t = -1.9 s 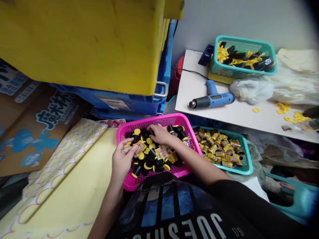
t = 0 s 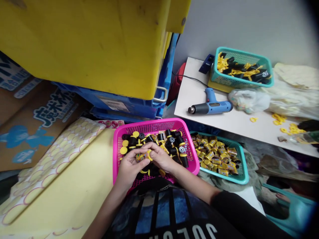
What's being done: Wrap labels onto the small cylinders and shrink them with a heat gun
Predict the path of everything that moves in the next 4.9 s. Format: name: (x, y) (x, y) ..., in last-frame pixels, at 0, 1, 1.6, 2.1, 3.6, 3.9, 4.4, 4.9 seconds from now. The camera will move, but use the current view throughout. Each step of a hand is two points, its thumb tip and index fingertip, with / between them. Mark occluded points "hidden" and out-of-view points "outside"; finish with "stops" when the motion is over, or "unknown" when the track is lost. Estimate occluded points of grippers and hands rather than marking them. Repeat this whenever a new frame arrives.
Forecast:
black cylinder with yellow cap: (146, 155) (232, 153) hidden hidden hidden hidden hidden hidden
yellow printed label sleeve: (141, 157) (231, 153) hidden hidden hidden hidden hidden hidden
black cylinder with yellow cap: hidden hidden hidden (171, 134) (159, 142) (158, 144) (159, 149) (155, 154)
yellow printed label sleeve: hidden hidden hidden (160, 149) (151, 149) (143, 152) (149, 153) (151, 155)
left hand: (149, 159)/(146, 152) (159, 147)/(157, 141) (145, 143)/(146, 142) (157, 150)/(160, 143) (147, 151)/(146, 145) (140, 151)/(142, 147) (149, 151)/(150, 146) (159, 158)/(157, 149)
right hand: (150, 154)/(143, 151) (234, 150)/(233, 152) (152, 134)/(155, 131) (172, 136)/(171, 130) (157, 145)/(154, 147) (161, 148)/(160, 139) (160, 154)/(159, 142) (161, 151)/(152, 148)

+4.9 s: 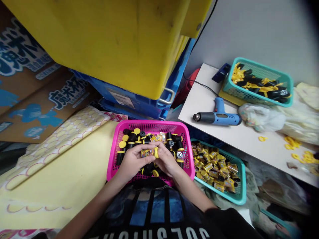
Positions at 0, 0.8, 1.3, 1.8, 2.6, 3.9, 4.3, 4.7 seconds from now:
black cylinder with yellow cap: (152, 153) (159, 155) (154, 154) (150, 155) (246, 175) hidden hidden hidden
yellow printed label sleeve: (147, 153) (154, 156) (150, 155) (147, 156) (246, 175) hidden hidden hidden
black cylinder with yellow cap: hidden hidden hidden hidden hidden (169, 149) (176, 151) (172, 151)
left hand: (155, 157)/(154, 149) (152, 154)/(153, 149) (158, 159)/(157, 150) (156, 158)/(155, 150) (161, 150)/(164, 143) (142, 143)/(137, 138) (139, 142)/(138, 139) (137, 143)/(138, 140)
right hand: (157, 151)/(150, 146) (159, 164)/(157, 148) (165, 148)/(153, 141) (158, 152)/(149, 148) (242, 170)/(244, 169) (174, 146)/(171, 146) (182, 144)/(170, 144) (172, 141)/(167, 139)

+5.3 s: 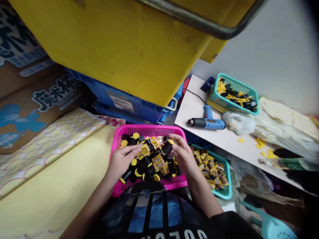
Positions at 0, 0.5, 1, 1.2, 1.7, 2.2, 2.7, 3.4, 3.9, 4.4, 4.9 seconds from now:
black cylinder with yellow cap: (168, 147) (161, 153) (157, 155) (159, 156) (160, 164) (156, 167) (158, 160) (227, 171) hidden hidden hidden
yellow printed label sleeve: (143, 151) (151, 154) (152, 155) (155, 156) (156, 164) (152, 166) (154, 160) (227, 171) hidden hidden hidden
black cylinder with yellow cap: hidden hidden hidden hidden hidden hidden hidden hidden (168, 140) (177, 148) (175, 145)
left hand: (140, 149)/(141, 145) (149, 152)/(150, 147) (159, 158)/(157, 147) (160, 162)/(158, 151) (159, 171)/(163, 159) (163, 173)/(162, 162) (158, 162)/(156, 148) (156, 147)/(155, 142) (155, 147)/(155, 147) (157, 144)/(153, 143) (158, 147)/(153, 138)
right hand: (169, 146)/(168, 139) (166, 153)/(162, 148) (162, 160)/(160, 149) (167, 155)/(159, 147) (170, 170)/(162, 150) (163, 166)/(156, 156) (172, 162)/(160, 153) (223, 164)/(224, 163) (164, 147)/(162, 147) (178, 147)/(173, 146) (166, 146)/(166, 149)

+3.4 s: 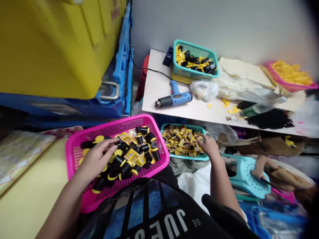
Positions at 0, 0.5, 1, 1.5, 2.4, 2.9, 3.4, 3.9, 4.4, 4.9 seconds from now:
black cylinder with yellow cap: hidden (139, 131) (144, 137) (140, 135) (131, 137) (124, 138) (129, 135) (125, 144) (118, 150) (120, 153)
yellow printed label sleeve: hidden (127, 138) (126, 140) (123, 141) (115, 140) (115, 144) (117, 143) (117, 147) (111, 153) (115, 155)
left hand: (118, 145)/(120, 140) (125, 143)/(127, 142) (124, 140)/(121, 141) (121, 144)/(116, 136) (113, 141)/(111, 136) (107, 146)/(108, 141) (108, 146)/(112, 142) (109, 147)/(113, 143) (121, 155)/(120, 144) (124, 155)/(123, 147)
right hand: (196, 135)/(198, 133) (136, 139)/(135, 140) (144, 137)/(141, 136) (129, 140)/(133, 142) (119, 137)/(123, 143) (127, 137)/(127, 131) (132, 134)/(132, 131) (126, 144)/(128, 139) (126, 145)/(119, 141) (125, 148)/(118, 146)

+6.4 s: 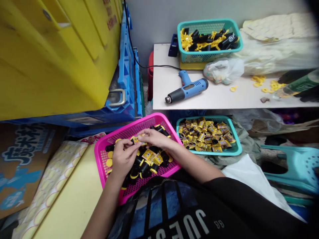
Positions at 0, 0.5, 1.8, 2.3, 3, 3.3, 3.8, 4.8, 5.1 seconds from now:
black cylinder with yellow cap: hidden (153, 130) (137, 141) (137, 147) (134, 157) (148, 149) (222, 132) hidden hidden
yellow printed label sleeve: (138, 139) (132, 151) (129, 148) (132, 151) (129, 160) (144, 152) (221, 132) hidden hidden
left hand: (137, 146)/(140, 144) (130, 148)/(124, 141) (122, 151)/(122, 147) (127, 155)/(126, 150) (139, 162)/(134, 153) (155, 150)/(153, 145) (144, 142)/(144, 135) (142, 142)/(144, 142) (151, 135)/(152, 132)
right hand: (138, 135)/(139, 137) (156, 132)/(153, 129) (141, 142)/(140, 137) (138, 148)/(139, 142) (137, 152)/(130, 150) (155, 145)/(146, 141) (216, 127)/(218, 126) (162, 137)/(159, 132) (165, 133)/(160, 136)

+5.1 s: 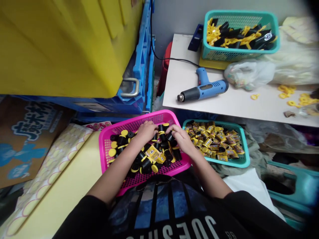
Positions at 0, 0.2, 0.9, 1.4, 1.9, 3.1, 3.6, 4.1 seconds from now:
black cylinder with yellow cap: (170, 136) (173, 139) (164, 134) (161, 139) (156, 133) (146, 146) (223, 129) hidden
yellow printed label sleeve: (154, 131) (156, 131) (148, 135) (142, 137) (143, 142) (140, 148) (223, 129) hidden
left hand: (157, 131)/(158, 128) (156, 133)/(158, 128) (149, 137)/(148, 132) (142, 137)/(137, 131) (139, 141)/(139, 138) (150, 150)/(147, 142) (167, 146)/(169, 133) (115, 150)/(115, 150)
right hand: (173, 133)/(167, 134) (171, 130)/(169, 135) (151, 137)/(152, 138) (152, 132)/(150, 132) (159, 135)/(157, 128) (151, 143)/(141, 138) (222, 135)/(225, 129) (204, 128)/(202, 123)

